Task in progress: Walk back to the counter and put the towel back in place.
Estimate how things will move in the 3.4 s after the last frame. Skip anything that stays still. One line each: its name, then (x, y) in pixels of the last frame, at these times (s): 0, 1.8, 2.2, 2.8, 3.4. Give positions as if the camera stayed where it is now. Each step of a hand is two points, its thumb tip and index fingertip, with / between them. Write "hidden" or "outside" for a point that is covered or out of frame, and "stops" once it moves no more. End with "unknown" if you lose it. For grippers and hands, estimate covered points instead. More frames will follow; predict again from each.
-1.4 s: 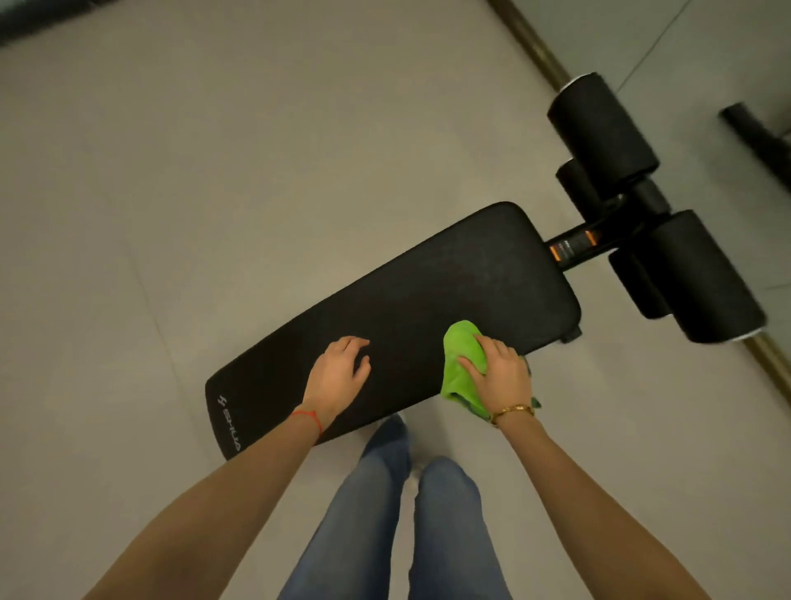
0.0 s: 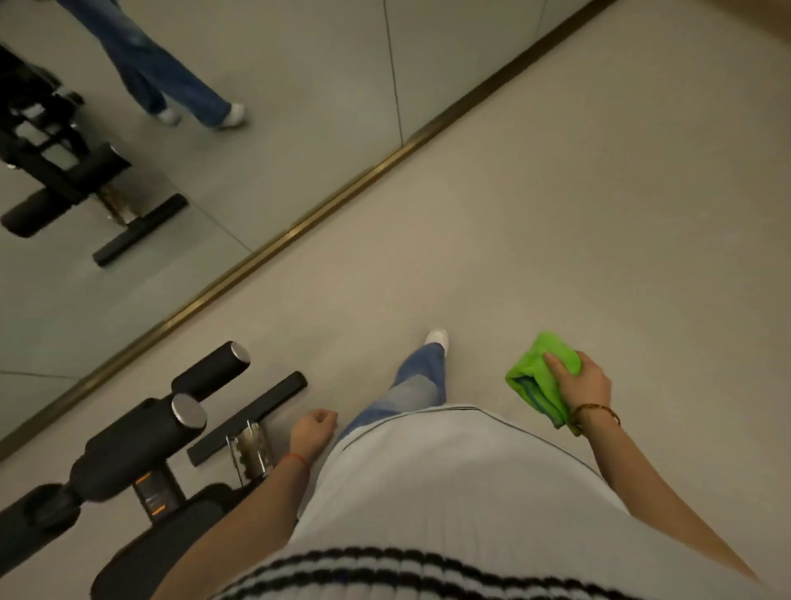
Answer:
green towel: (541, 375) hidden outside outside outside
left hand: (337, 416)/(338, 435) outside outside outside outside

